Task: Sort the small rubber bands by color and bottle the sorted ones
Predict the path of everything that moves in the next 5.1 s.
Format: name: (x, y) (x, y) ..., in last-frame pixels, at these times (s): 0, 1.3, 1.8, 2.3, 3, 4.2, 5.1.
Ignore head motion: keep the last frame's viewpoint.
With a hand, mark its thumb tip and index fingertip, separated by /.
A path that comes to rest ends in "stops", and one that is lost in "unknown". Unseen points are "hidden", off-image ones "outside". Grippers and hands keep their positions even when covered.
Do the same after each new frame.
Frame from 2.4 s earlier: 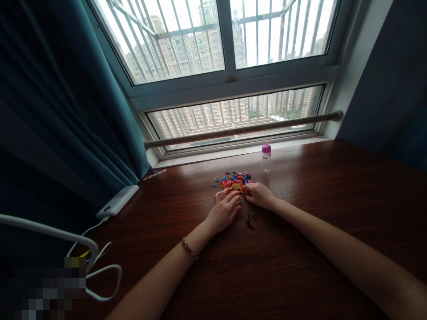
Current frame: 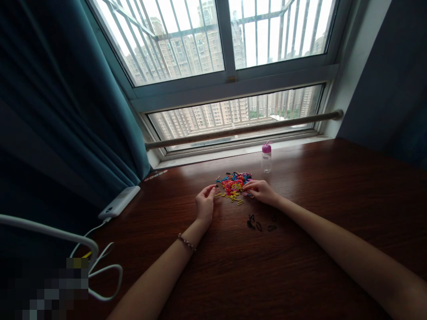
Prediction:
left hand: (215, 188)/(216, 185) (240, 208)/(244, 206) (227, 179)/(228, 174) (227, 180)/(230, 177) (223, 177)/(226, 176) (233, 179)/(234, 179) (226, 179)/(230, 179)
right hand: (248, 190)/(242, 191) (263, 206)/(259, 211) (255, 174)/(251, 175) (252, 179)/(248, 182) (261, 169)/(257, 174) (257, 188)/(255, 185) (258, 198)/(247, 196)

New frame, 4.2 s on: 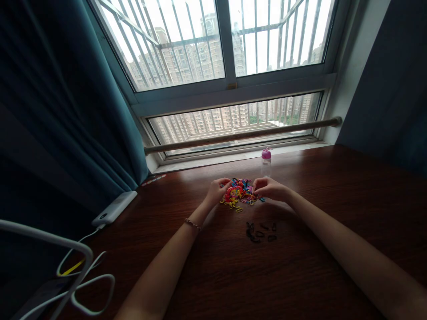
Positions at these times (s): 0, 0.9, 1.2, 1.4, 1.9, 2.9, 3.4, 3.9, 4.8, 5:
left hand: (233, 185)/(233, 186) (225, 185)/(229, 185) (224, 185)/(226, 181) (222, 183)/(223, 179) (247, 201)/(248, 201) (232, 177)/(235, 180) (229, 177)/(232, 177) (238, 204)/(237, 200) (224, 200)/(233, 192) (223, 201)/(232, 194)
right hand: (257, 195)/(255, 192) (258, 206)/(247, 204) (256, 178)/(253, 181) (256, 181)/(252, 184) (255, 181)/(252, 186) (250, 185)/(247, 195) (249, 186)/(243, 187) (257, 178)/(250, 179) (250, 194)/(252, 206) (252, 185)/(250, 195)

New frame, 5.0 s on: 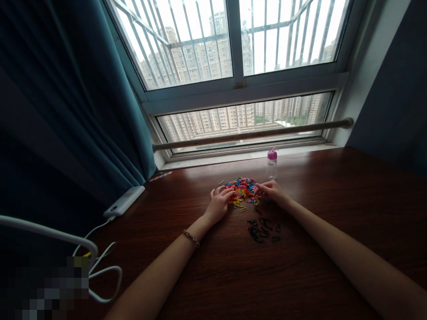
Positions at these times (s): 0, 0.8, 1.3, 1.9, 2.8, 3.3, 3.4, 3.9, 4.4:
left hand: (227, 199)/(237, 193) (227, 195)/(230, 191) (224, 199)/(233, 195) (226, 194)/(226, 193) (224, 200)/(233, 197) (224, 194)/(229, 190) (225, 194)/(229, 191) (231, 196)/(231, 193) (221, 192)/(223, 190)
right hand: (257, 185)/(255, 195) (255, 187)/(251, 187) (254, 188)/(250, 188) (259, 184)/(256, 185) (259, 184)/(258, 187) (257, 193)/(255, 195) (258, 191)/(254, 193) (257, 190)/(254, 190) (260, 185)/(257, 186)

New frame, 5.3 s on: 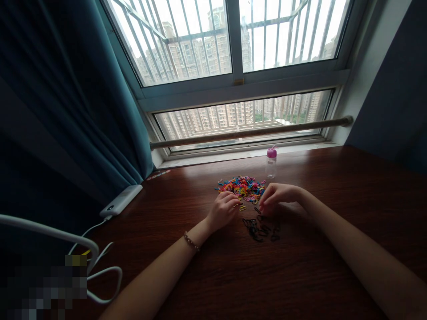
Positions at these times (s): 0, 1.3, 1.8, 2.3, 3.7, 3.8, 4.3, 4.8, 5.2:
left hand: (240, 207)/(242, 205) (224, 200)/(235, 193) (225, 196)/(229, 191) (226, 196)/(228, 197) (227, 194)/(230, 191) (235, 202)/(240, 199) (251, 228)/(256, 228) (238, 206)/(240, 202) (225, 195)/(225, 194)
right hand: (266, 205)/(259, 207) (261, 183)/(260, 182) (260, 182)/(259, 180) (260, 181)/(260, 181) (260, 183)/(258, 184) (259, 185)/(258, 185) (249, 200)/(242, 200) (252, 188)/(247, 189) (258, 179)/(256, 189)

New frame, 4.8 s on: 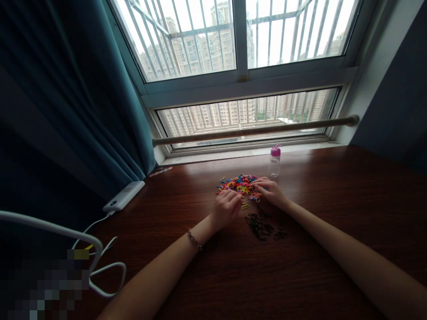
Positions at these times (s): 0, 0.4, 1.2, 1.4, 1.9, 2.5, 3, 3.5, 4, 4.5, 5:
left hand: (241, 204)/(243, 200) (228, 192)/(228, 192) (225, 196)/(233, 193) (225, 197)/(233, 193) (226, 196)/(232, 193) (225, 191)/(227, 191) (224, 189)/(228, 185) (229, 191)/(231, 191) (252, 221)/(258, 221) (253, 223)/(256, 223) (231, 192)/(235, 185)
right hand: (255, 186)/(250, 187) (262, 177)/(259, 187) (261, 181)/(261, 194) (266, 175)/(263, 183) (257, 188)/(253, 190) (262, 181)/(260, 179) (262, 180)/(261, 179) (258, 191)/(254, 198) (268, 177)/(264, 179) (267, 180)/(264, 184) (259, 187)/(261, 193)

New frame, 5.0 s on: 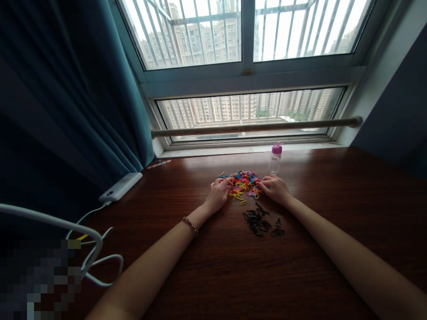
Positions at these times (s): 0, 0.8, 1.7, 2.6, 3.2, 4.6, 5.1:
left hand: (230, 188)/(235, 181) (233, 190)/(238, 183) (223, 183)/(220, 181) (233, 189)/(235, 183) (233, 188)/(235, 187) (238, 192)/(240, 186) (232, 185)/(235, 180)
right hand: (259, 183)/(260, 189) (258, 184)/(259, 190) (263, 179)/(261, 185) (263, 178)/(262, 177) (261, 178)/(259, 184) (262, 178)/(263, 174) (264, 175)/(264, 173)

